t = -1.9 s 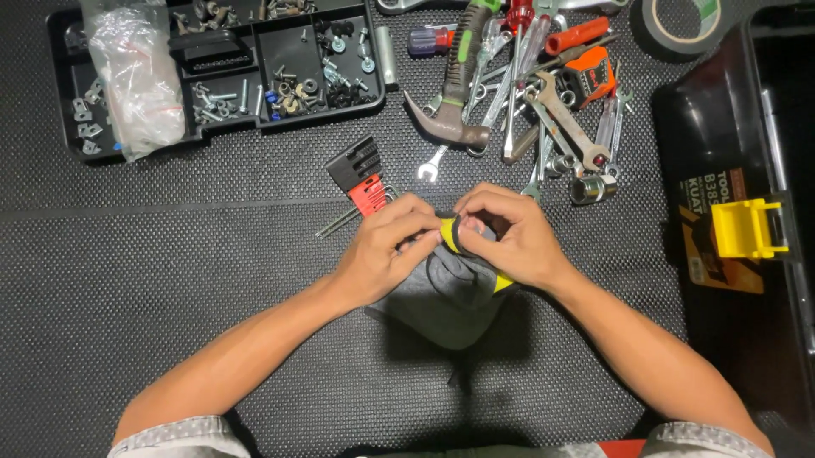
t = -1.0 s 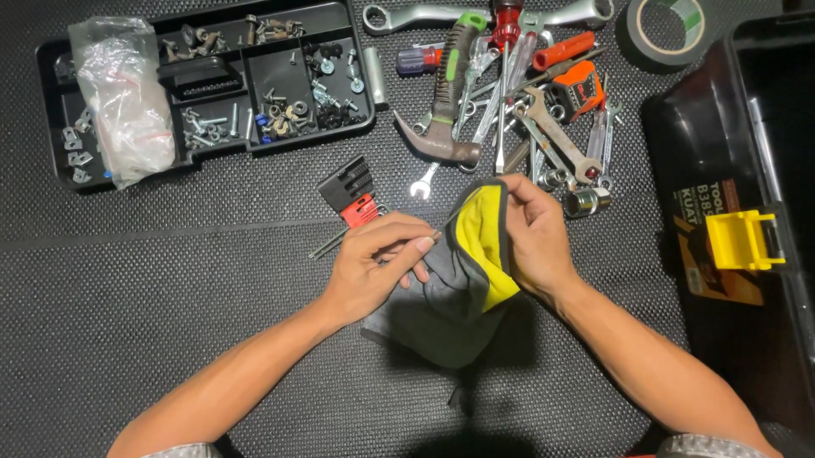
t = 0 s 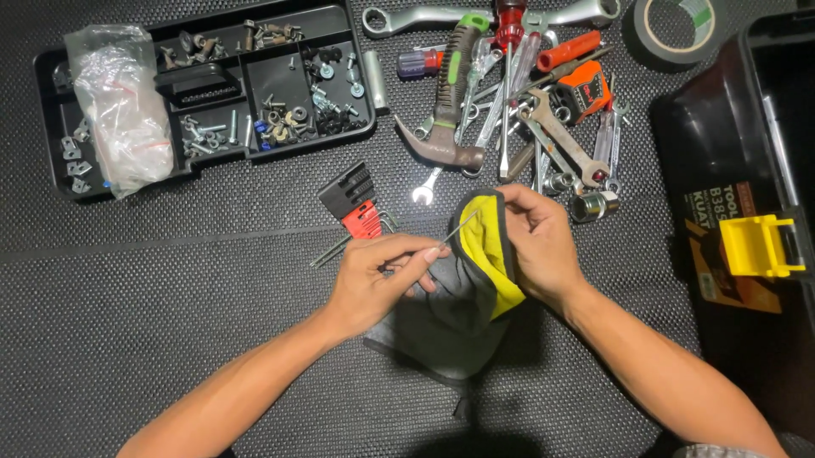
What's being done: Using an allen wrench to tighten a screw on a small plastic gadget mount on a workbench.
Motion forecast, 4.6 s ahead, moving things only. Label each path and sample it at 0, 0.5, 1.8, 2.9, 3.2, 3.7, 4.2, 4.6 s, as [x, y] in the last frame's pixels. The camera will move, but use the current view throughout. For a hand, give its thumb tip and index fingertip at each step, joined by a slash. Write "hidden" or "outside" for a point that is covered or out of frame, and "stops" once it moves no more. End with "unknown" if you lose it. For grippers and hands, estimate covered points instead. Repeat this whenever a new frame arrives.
gray and yellow cloth: [452, 293] [445, 308] [450, 302] [453, 300] [456, 288] [446, 311] [446, 319] [451, 311]
thin silver allen key: [458, 229] [471, 233] [466, 235] [455, 252] [443, 239] [446, 247] [449, 255] [451, 261]
left hand: [432, 255]/[446, 251] [439, 259]/[447, 259] [441, 265]/[441, 263] [442, 269]/[443, 268] [428, 257]/[438, 256] [433, 263]/[443, 256] [433, 267]/[445, 261] [437, 268]/[445, 267]
right hand: [487, 205]/[481, 206] [452, 251]/[448, 241] [473, 235]/[459, 236] [472, 230]/[471, 236] [502, 194]/[493, 196] [446, 253]/[440, 240] [446, 251]/[446, 253] [467, 231]/[467, 239]

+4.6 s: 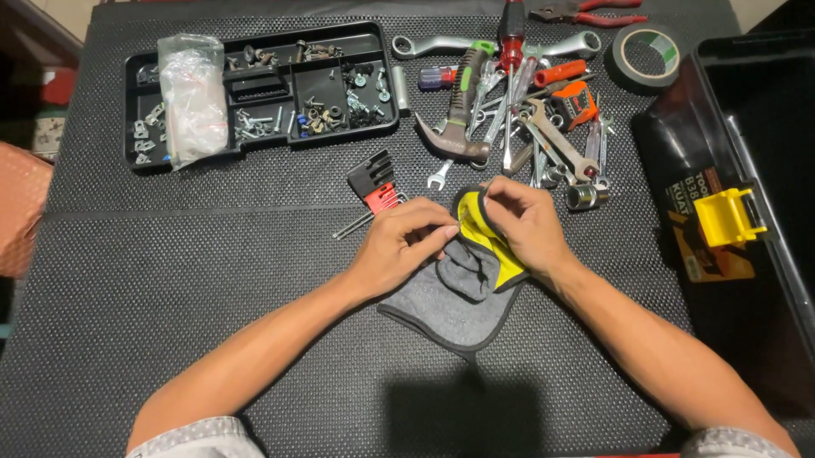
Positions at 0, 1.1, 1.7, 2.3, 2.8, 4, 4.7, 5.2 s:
thin silver allen key: [463, 221] [458, 217] [449, 220] [440, 222] [443, 204] hidden [416, 191] [422, 195]
left hand: [451, 228]/[458, 228] [433, 214]/[438, 223] [443, 226]/[442, 232] [427, 207]/[434, 224] [418, 201]/[424, 217] [442, 222]/[442, 232] [374, 180]/[392, 190] [438, 213]/[441, 221]
right hand: [477, 202]/[477, 209] [484, 191]/[479, 185] [452, 232]/[449, 228] [461, 218]/[459, 220] [482, 204]/[470, 203] [452, 228]/[448, 222] [488, 196]/[480, 201] [460, 221]/[460, 216]

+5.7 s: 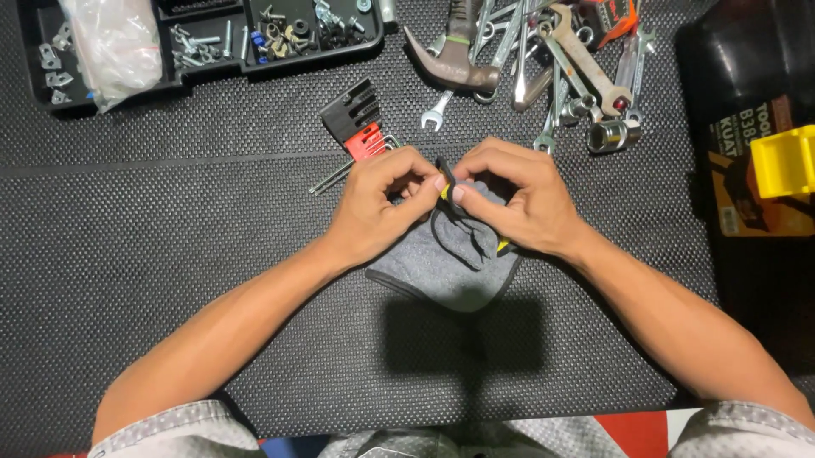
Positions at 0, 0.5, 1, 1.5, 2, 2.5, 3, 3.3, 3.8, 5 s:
gray and yellow cloth: [452, 249] [452, 236] [461, 222] [458, 243] [460, 242] [470, 225] [454, 245] [452, 251] [448, 251] [455, 246]
thin silver allen key: [423, 148] [429, 152] [448, 134] [457, 156] [466, 178] [476, 167] [469, 140] [457, 151] [437, 169] [454, 180]
left hand: [442, 180]/[439, 188] [393, 147]/[407, 157] [406, 150]/[417, 152] [447, 190]/[449, 184] [452, 191]/[452, 187] [452, 197]/[454, 193] [442, 183]/[446, 187] [445, 187]/[444, 192] [419, 162]/[430, 171] [443, 179]/[442, 171]
right hand: [451, 187]/[451, 183] [468, 164]/[470, 171] [513, 118]/[506, 118] [455, 194]/[452, 164] [464, 178]/[461, 181] [504, 125]/[491, 143] [468, 172]/[460, 157] [466, 183]/[455, 172] [468, 176]/[464, 164] [466, 184]/[455, 176]

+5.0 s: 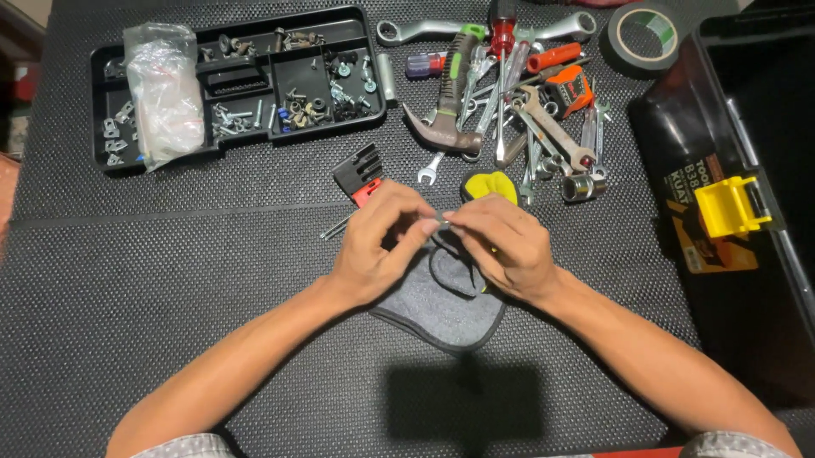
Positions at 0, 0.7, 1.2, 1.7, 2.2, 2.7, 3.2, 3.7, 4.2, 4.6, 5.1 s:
thin silver allen key: [444, 223] [475, 191] [475, 194] [486, 186] [477, 194] [475, 193] [471, 199] [474, 204] [474, 209] [474, 210] [466, 209]
red and black hex key holder: [363, 178] [367, 183] [372, 178] [409, 191] [406, 194] stops
left hand: [435, 222]/[434, 215] [374, 213]/[348, 166] [384, 193]/[366, 154] [418, 195]/[408, 180] [422, 208]/[406, 185] [428, 221]/[411, 189] stops
right hand: [455, 226]/[445, 219] [481, 190]/[491, 156] [478, 190]/[488, 150] [491, 175]/[500, 144] [482, 183]/[502, 156] [482, 184]/[501, 165] [480, 184]/[493, 163] [485, 180]/[490, 171] [484, 186]/[494, 173] [483, 186]/[494, 171] [483, 183]/[490, 168]

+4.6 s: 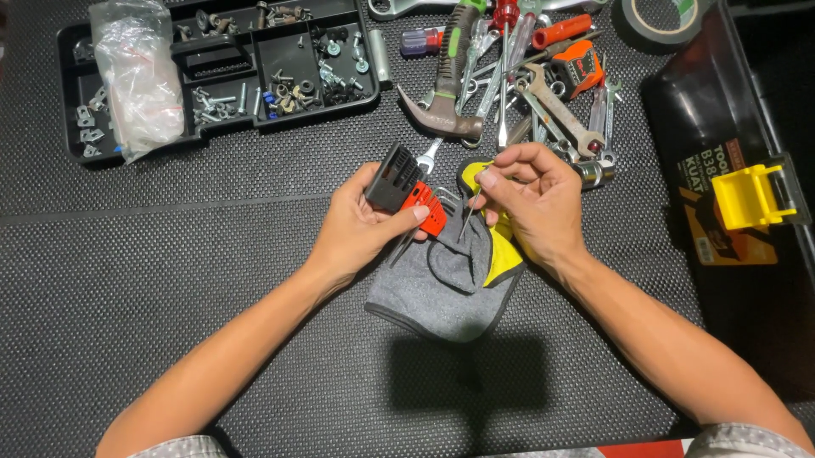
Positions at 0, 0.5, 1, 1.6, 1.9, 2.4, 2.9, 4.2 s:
thin silver allen key: [475, 202] [466, 201] [467, 196] [467, 196] [467, 195] [465, 198] [463, 201] [455, 208]
right hand: [484, 177]/[496, 160] [485, 174]/[492, 156] [494, 168]/[503, 152] [490, 175]/[500, 158] [484, 169]/[496, 159] [484, 173]/[495, 160] [478, 179]/[492, 156] [471, 196]/[485, 183]

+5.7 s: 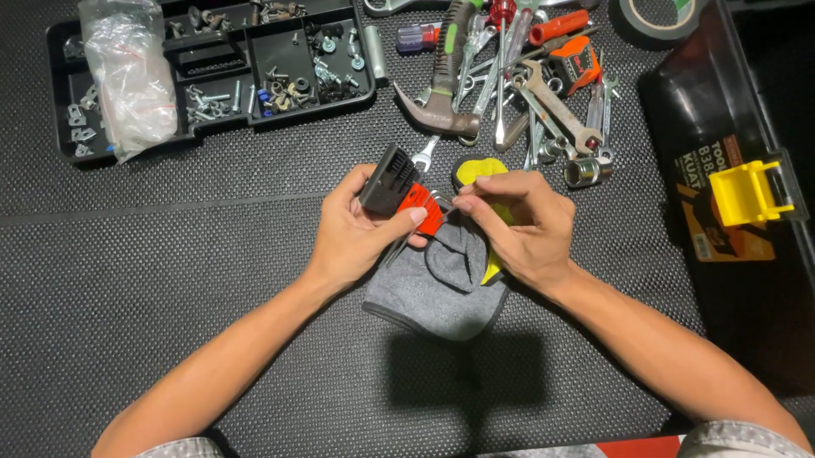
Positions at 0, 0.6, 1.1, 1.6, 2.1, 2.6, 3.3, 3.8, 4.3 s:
thin silver allen key: [451, 209] [452, 207] [450, 207] [443, 205] [441, 221] [444, 239] [474, 185] stops
red and black hex key holder: [401, 193] [402, 193] [401, 192] [392, 187] [406, 203] [411, 218] [402, 195] stops
left hand: [422, 213]/[403, 184] [424, 214]/[406, 182] [422, 212]/[407, 181] [413, 199]/[396, 174] [423, 224]/[414, 203] [433, 243]/[427, 222] [432, 229]/[421, 195] [431, 233]/[420, 187] [433, 233]/[422, 187]
right hand: [464, 198]/[478, 179] [462, 194]/[478, 168] [461, 194]/[478, 165] [464, 188]/[450, 183] [444, 218]/[436, 213] [452, 236]/[450, 234] [481, 175]/[515, 131] [470, 185]/[490, 132] [471, 185]/[485, 140]

